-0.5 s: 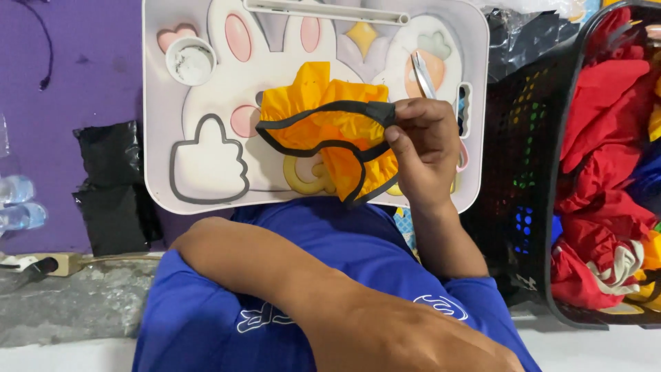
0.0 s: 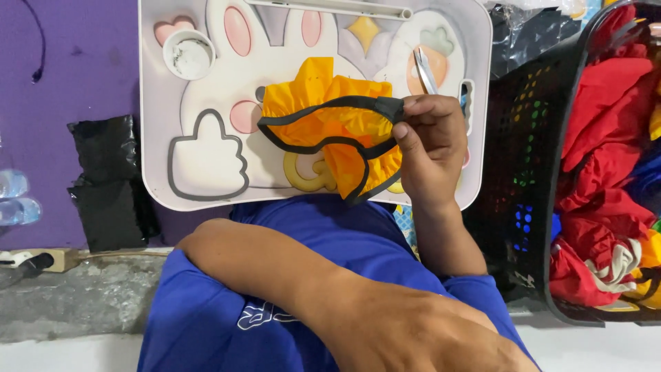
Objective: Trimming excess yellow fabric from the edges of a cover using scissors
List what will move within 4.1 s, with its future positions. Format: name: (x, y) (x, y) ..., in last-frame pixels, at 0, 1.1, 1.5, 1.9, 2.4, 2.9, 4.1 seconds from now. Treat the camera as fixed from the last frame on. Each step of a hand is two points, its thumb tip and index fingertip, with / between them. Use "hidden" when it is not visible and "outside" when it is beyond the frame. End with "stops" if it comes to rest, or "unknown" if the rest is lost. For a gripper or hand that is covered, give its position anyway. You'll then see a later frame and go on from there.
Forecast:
yellow fabric cover with black trim: (333, 127) (349, 131) (351, 136) (348, 138) (350, 137) (355, 138) (377, 146)
left hand: outside (371, 131)/(363, 133) (375, 125)/(372, 124) (372, 128)/(370, 127) (366, 131)/(367, 131) (384, 136)/(373, 126) (383, 124)/(359, 98)
right hand: (400, 125)/(414, 112) (385, 130)/(382, 126) (383, 139)/(386, 119) (383, 140)/(380, 138) (380, 145)/(385, 144) (385, 137)/(391, 134) (416, 117)/(412, 114)

